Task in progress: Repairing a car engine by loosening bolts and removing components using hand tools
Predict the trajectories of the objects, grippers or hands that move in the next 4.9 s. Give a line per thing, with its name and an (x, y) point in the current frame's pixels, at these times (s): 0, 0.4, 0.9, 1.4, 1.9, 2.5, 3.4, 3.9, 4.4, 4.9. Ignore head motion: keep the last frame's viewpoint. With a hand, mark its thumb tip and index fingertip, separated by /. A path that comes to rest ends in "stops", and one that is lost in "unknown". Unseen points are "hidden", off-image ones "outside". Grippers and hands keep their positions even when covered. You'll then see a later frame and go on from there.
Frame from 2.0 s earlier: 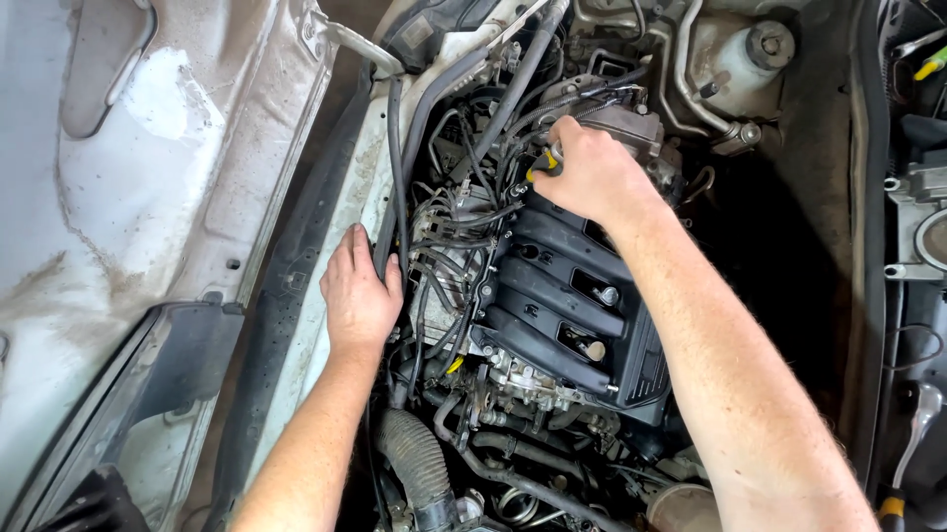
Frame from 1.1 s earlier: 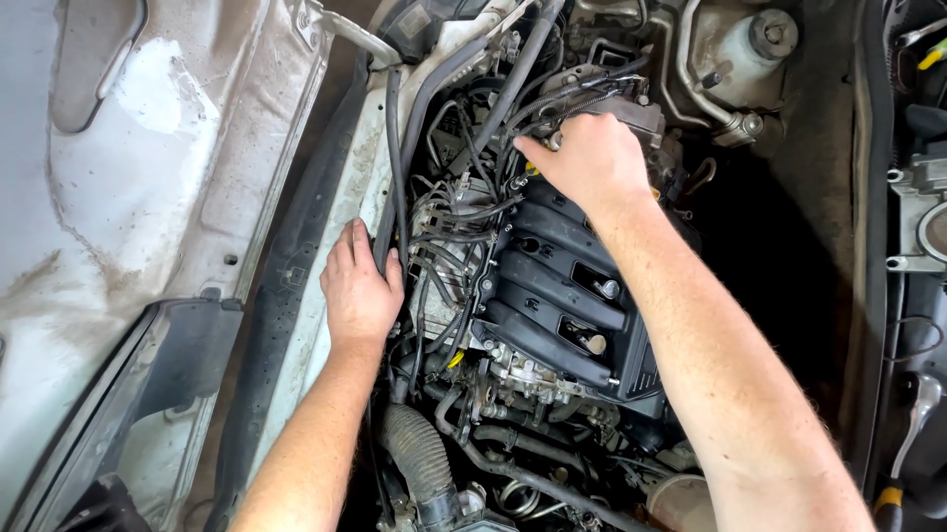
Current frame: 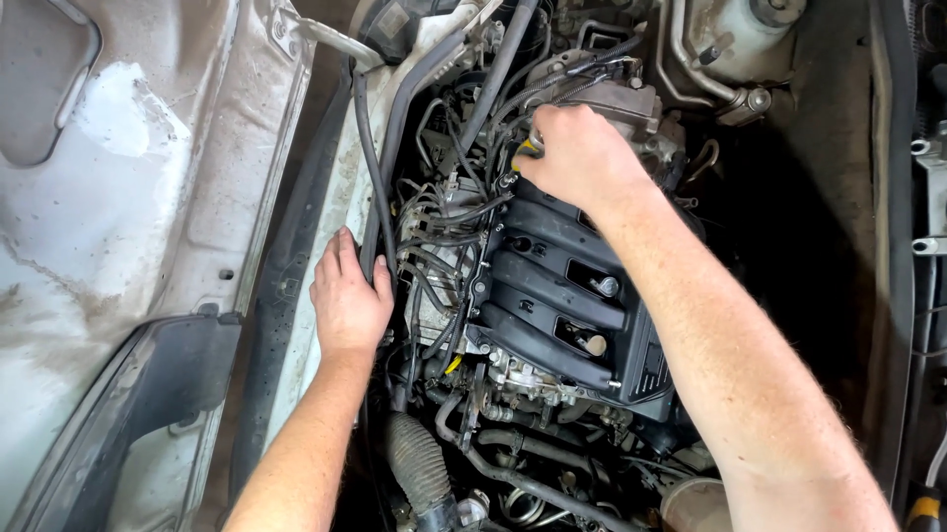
ratchet wrench with yellow-handled socket extension: (533, 145) (535, 143) (539, 141) (538, 148) (539, 149) (542, 146) (528, 146) (527, 137) (587, 65) (585, 71)
right hand: (512, 166)/(546, 148) (515, 157)/(552, 154) (521, 166)/(549, 149) (509, 157)/(552, 158) (521, 172)/(552, 155) (523, 169)/(554, 157) (502, 152)/(547, 161) (512, 162)/(534, 140) (565, 94)/(591, 74) (568, 94)/(589, 73)

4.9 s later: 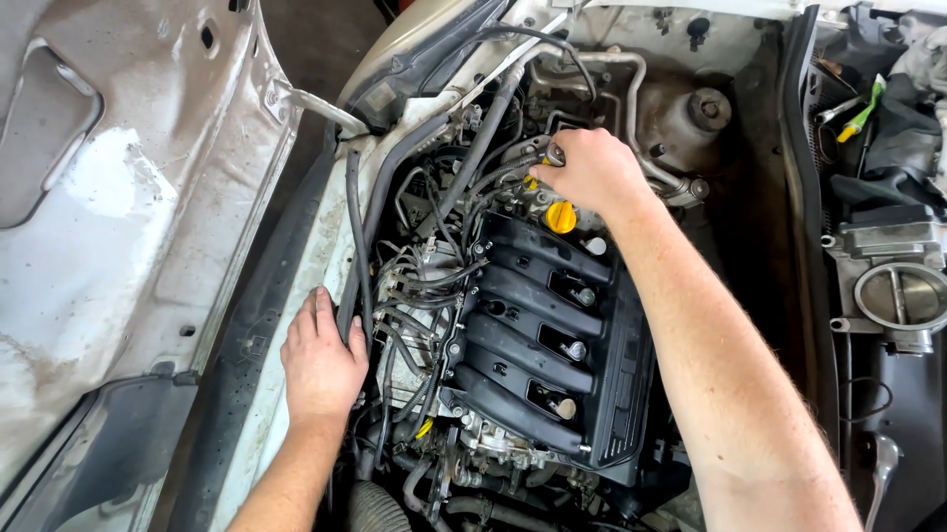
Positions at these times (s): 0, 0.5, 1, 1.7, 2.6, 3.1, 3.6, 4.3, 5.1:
right hand: (538, 176)/(555, 158) (527, 184)/(553, 181) (519, 190)/(554, 186) (519, 193)/(549, 176) (525, 190)/(549, 175) (524, 190)/(546, 173) (523, 197)/(541, 177) (516, 177)/(554, 180) (521, 189)/(556, 186)

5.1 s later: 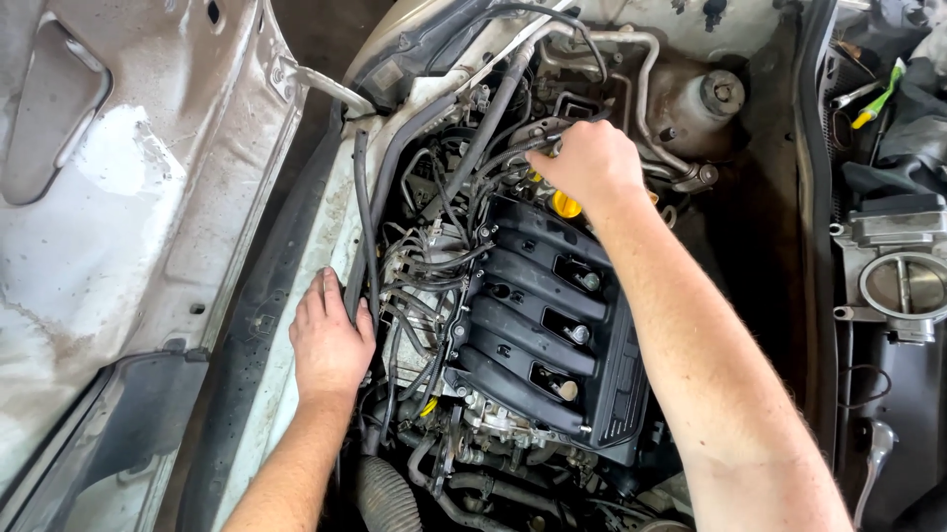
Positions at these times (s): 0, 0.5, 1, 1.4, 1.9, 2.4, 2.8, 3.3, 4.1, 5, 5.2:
right hand: (528, 173)/(563, 170) (524, 172)/(555, 162) (531, 178)/(552, 160) (530, 184)/(552, 166) (535, 171)/(559, 165) (524, 150)/(562, 176) (528, 144)/(566, 175) (524, 153)/(551, 170) (533, 173)/(559, 167) (525, 176)/(543, 176) (541, 187)/(553, 173)

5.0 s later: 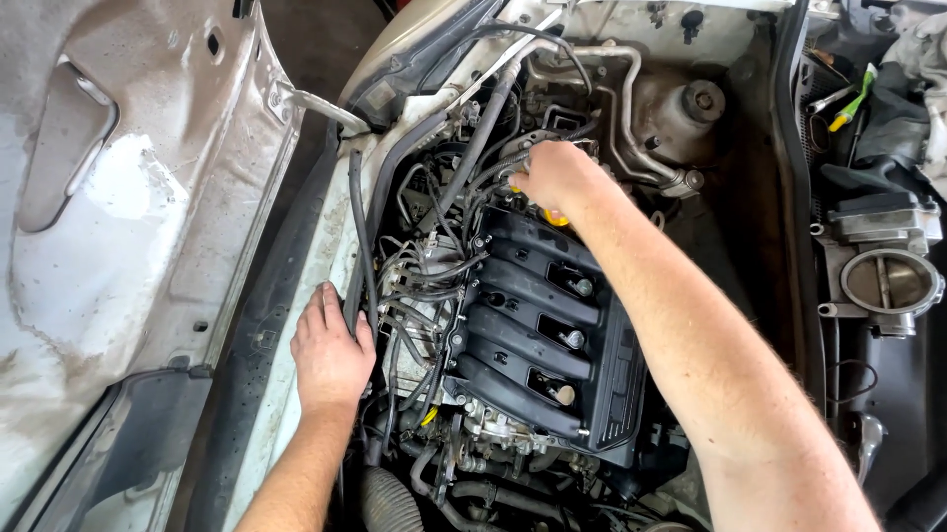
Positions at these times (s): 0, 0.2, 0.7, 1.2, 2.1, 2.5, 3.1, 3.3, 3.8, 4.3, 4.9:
ratchet wrench with yellow-handled socket extension: (527, 167) (529, 173) (532, 161) (536, 164) (522, 164) (525, 165) (536, 159) (535, 156) (546, 166) (510, 200) (501, 215)
right hand: (516, 187)/(534, 186) (531, 197)/(543, 183) (530, 186)/(543, 172) (543, 188)/(541, 167) (534, 189)/(539, 164) (532, 188)/(541, 168) (517, 166)/(553, 171) (518, 156)/(549, 171) (526, 174)/(554, 178) (503, 213)/(522, 203) (494, 227)/(512, 217)

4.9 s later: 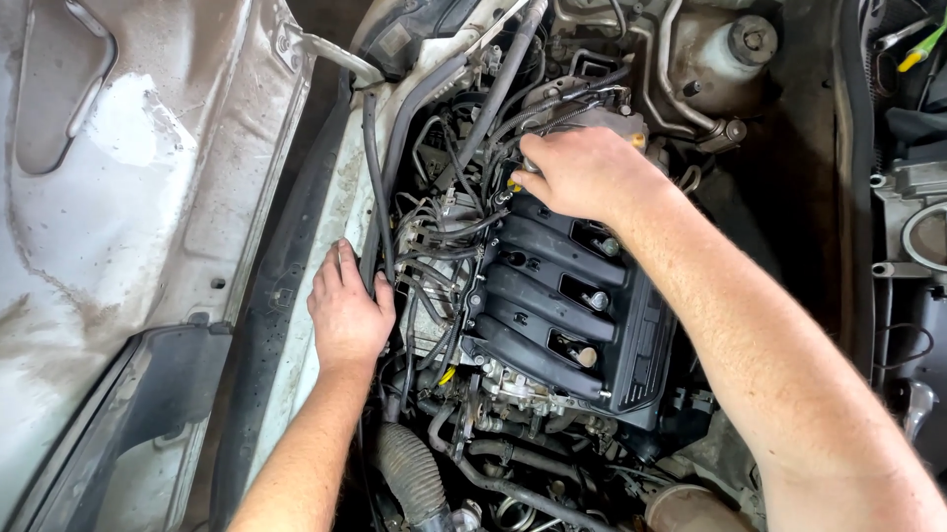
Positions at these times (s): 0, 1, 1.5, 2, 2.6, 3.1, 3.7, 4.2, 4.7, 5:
ratchet wrench with yellow-handled socket extension: (528, 167) (527, 155) (537, 156) (531, 160) (608, 187) (618, 181) (587, 215) (554, 243) (546, 245) (544, 245)
right hand: (521, 181)/(539, 170) (520, 174)/(542, 164) (513, 176)/(551, 167) (510, 180)/(544, 170) (507, 166)/(536, 171) (502, 166)/(538, 170) (550, 238)/(562, 222) (535, 255)/(543, 239) (530, 258)/(536, 241) (528, 262)/(535, 246)

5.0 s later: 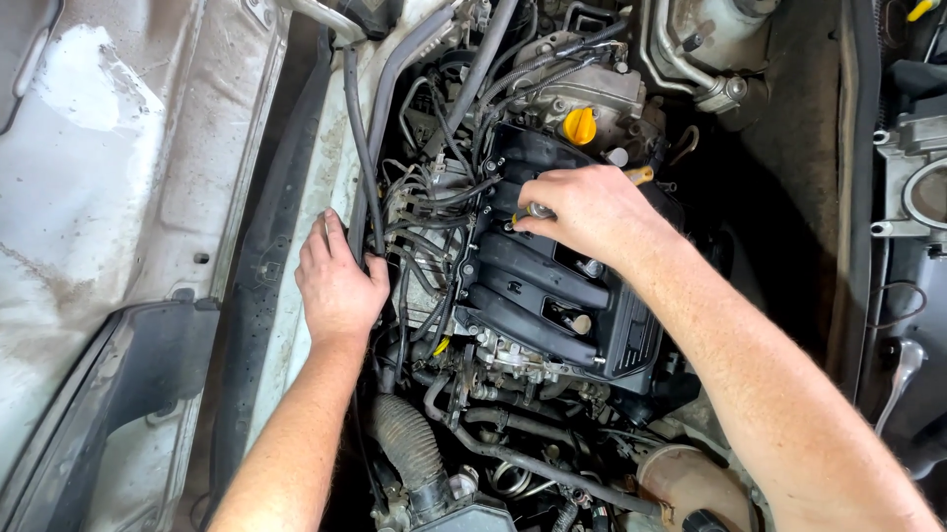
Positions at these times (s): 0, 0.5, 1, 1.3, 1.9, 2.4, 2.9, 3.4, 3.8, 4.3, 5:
ratchet wrench with yellow-handled socket extension: (539, 210) (538, 202) (538, 216) (599, 144) (539, 205) (537, 204) (545, 197) (609, 154) (533, 198) (518, 213) (614, 251)
right hand: (522, 228)/(529, 211) (528, 226)/(536, 208) (532, 234)/(537, 215) (525, 231)/(528, 216) (528, 217)/(542, 207) (527, 226)/(545, 201) (519, 218)/(550, 211) (517, 239)/(537, 211) (507, 219)/(539, 213) (524, 241)/(544, 215) (502, 221)/(533, 220)

